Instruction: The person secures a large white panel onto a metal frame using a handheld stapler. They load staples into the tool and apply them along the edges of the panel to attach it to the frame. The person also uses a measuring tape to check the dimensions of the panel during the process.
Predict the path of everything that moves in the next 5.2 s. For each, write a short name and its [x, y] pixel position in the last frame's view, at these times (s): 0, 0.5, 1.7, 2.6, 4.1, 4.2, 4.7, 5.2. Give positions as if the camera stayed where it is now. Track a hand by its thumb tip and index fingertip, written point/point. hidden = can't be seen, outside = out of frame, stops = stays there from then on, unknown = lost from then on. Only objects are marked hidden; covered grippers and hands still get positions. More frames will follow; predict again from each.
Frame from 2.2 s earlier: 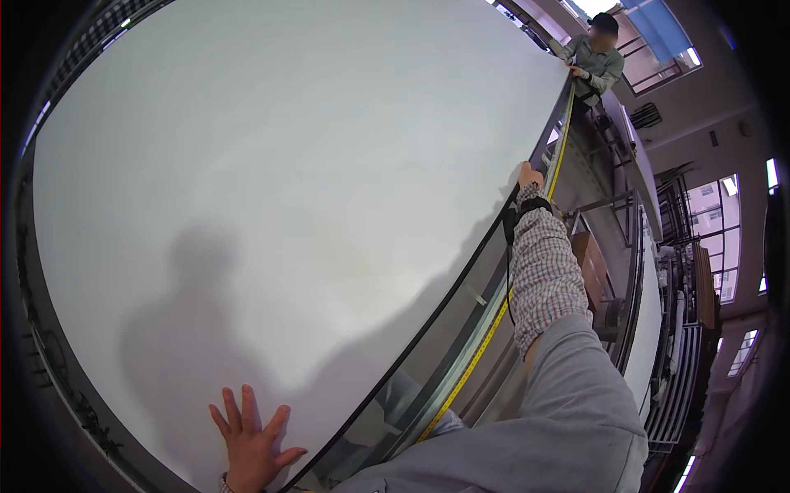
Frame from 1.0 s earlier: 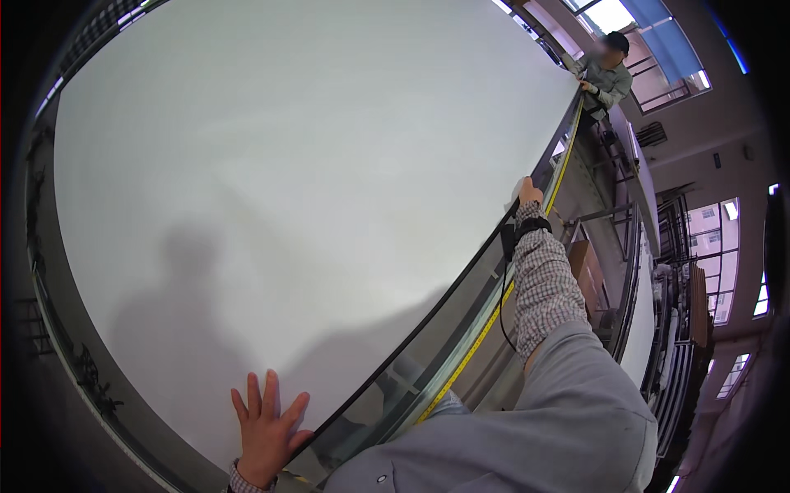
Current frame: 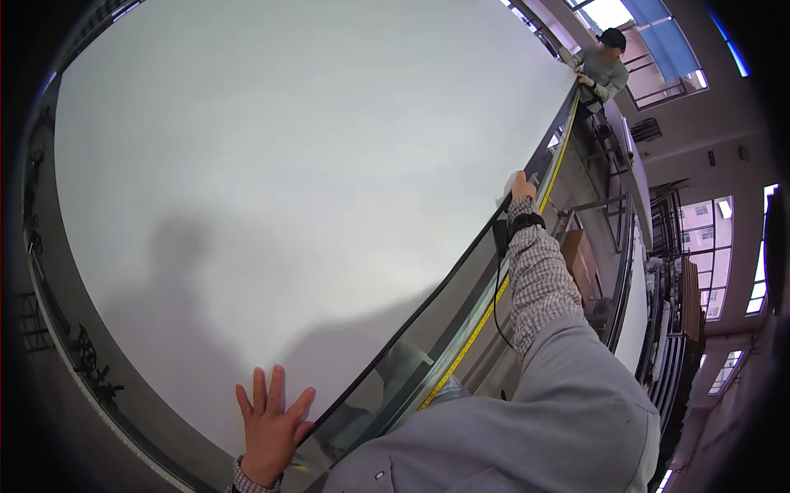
large white fabric panel: [309, 179] [300, 184] [268, 212] [293, 156] [264, 211] [284, 210] [282, 187] [325, 145]
long dark gray metal rail: [506, 207] [498, 202] [501, 215] [494, 211] [487, 223] [507, 233] [483, 239] [482, 251]
left hand: [308, 430]/[311, 397] [304, 437]/[306, 409] [282, 459]/[295, 439] [300, 443]/[316, 423] [271, 417]/[270, 379] [268, 419]/[268, 381] [280, 418]/[284, 380] [409, 309]/[422, 273]
right hand: [520, 172]/[516, 189] [516, 170]/[512, 187] [511, 179]/[508, 196] [503, 185]/[503, 201] [506, 195]/[502, 208] [506, 195]/[503, 209] [496, 200]/[492, 216] [499, 212]/[496, 227]

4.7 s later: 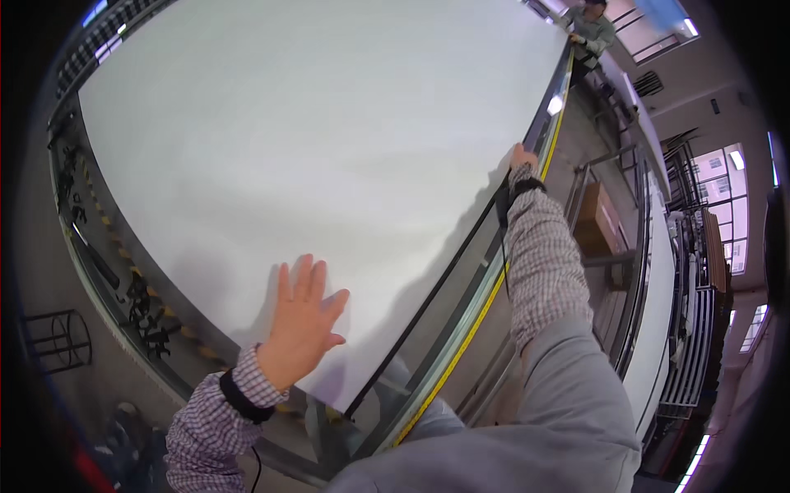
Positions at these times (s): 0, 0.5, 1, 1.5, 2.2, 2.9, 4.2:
large white fabric panel: [333, 136] [363, 104] [344, 129] [345, 141] [334, 164] [321, 189] [341, 187]
long dark gray metal rail: [510, 177] [511, 188] [513, 193] [516, 201] [519, 199] [514, 206] [525, 210]
left hand: [343, 338]/[349, 291] [456, 227]/[462, 194] [449, 233]/[454, 195] [450, 236]/[456, 199] [376, 331]/[399, 292] [338, 393]/[360, 356] [318, 413]/[335, 387]
right hand: [515, 140]/[515, 157] [520, 151]/[520, 167] [526, 150]/[527, 169] [528, 156]/[530, 175] [527, 160]/[530, 178] [522, 167]/[525, 187] [525, 173]/[531, 193]

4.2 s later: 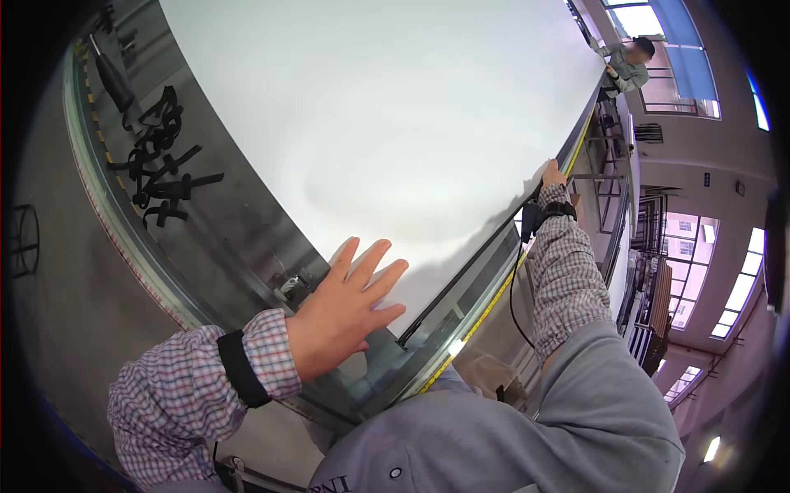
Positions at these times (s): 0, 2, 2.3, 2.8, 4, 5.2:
large white fabric panel: [407, 105] [464, 22] [454, 69] [442, 32] [403, 68] [406, 66]
long dark gray metal rail: [539, 187] [555, 181] [535, 174] [535, 180] [537, 187] [536, 191]
left hand: [364, 346]/[399, 311] [449, 265]/[458, 231] [413, 242]/[429, 200] [418, 250]/[437, 214] unknown
right hand: [552, 156]/[546, 175] [534, 177]/[525, 190] [518, 169]/[504, 177] [522, 184]/[518, 201] [528, 185]/[524, 205] [522, 194]/[515, 215]

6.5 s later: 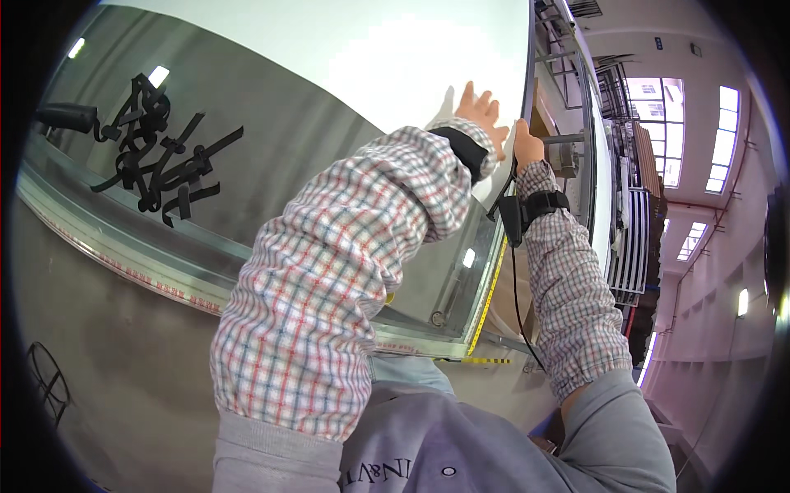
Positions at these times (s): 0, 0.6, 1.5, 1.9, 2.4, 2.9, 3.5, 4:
large white fabric panel: [413, 43] [429, 42] [430, 43] [415, 17] outside outside [472, 4] [479, 11]
long dark gray metal rail: [527, 101] [522, 100] [518, 99] [522, 101] [541, 72] [538, 63] [544, 72] [533, 84]
left hand: [501, 157]/[502, 128] [485, 165]/[493, 140] [487, 157]/[495, 135] [488, 170]/[493, 153] [480, 188]/[465, 201] [451, 181]/[449, 188] [459, 190]/[457, 187] [462, 200]/[457, 200]
right hand: [518, 119]/[514, 138] [519, 125]/[511, 146] [504, 126]/[505, 126] [497, 128]/[504, 140] [474, 128]/[462, 143] [474, 133]/[459, 151] [469, 135]/[456, 149] [478, 138]/[467, 160]

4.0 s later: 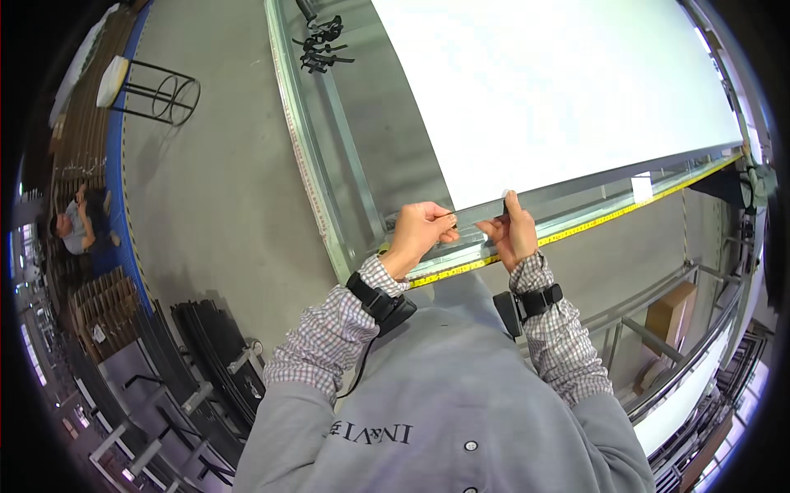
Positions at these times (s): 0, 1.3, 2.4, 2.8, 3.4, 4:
large white fabric panel: [562, 80] [550, 87] [531, 80] [535, 85] stops
left hand: [454, 218]/[454, 219] [440, 219]/[443, 220] [455, 223]/[456, 216] [455, 225]/[456, 219] [455, 228]/[467, 227] [463, 228]/[475, 228]
right hand: [513, 192]/[493, 205] [498, 197]/[483, 202] [522, 194]/[499, 197] [521, 196]/[500, 200] [526, 182]/[508, 189] [519, 194]/[506, 193]

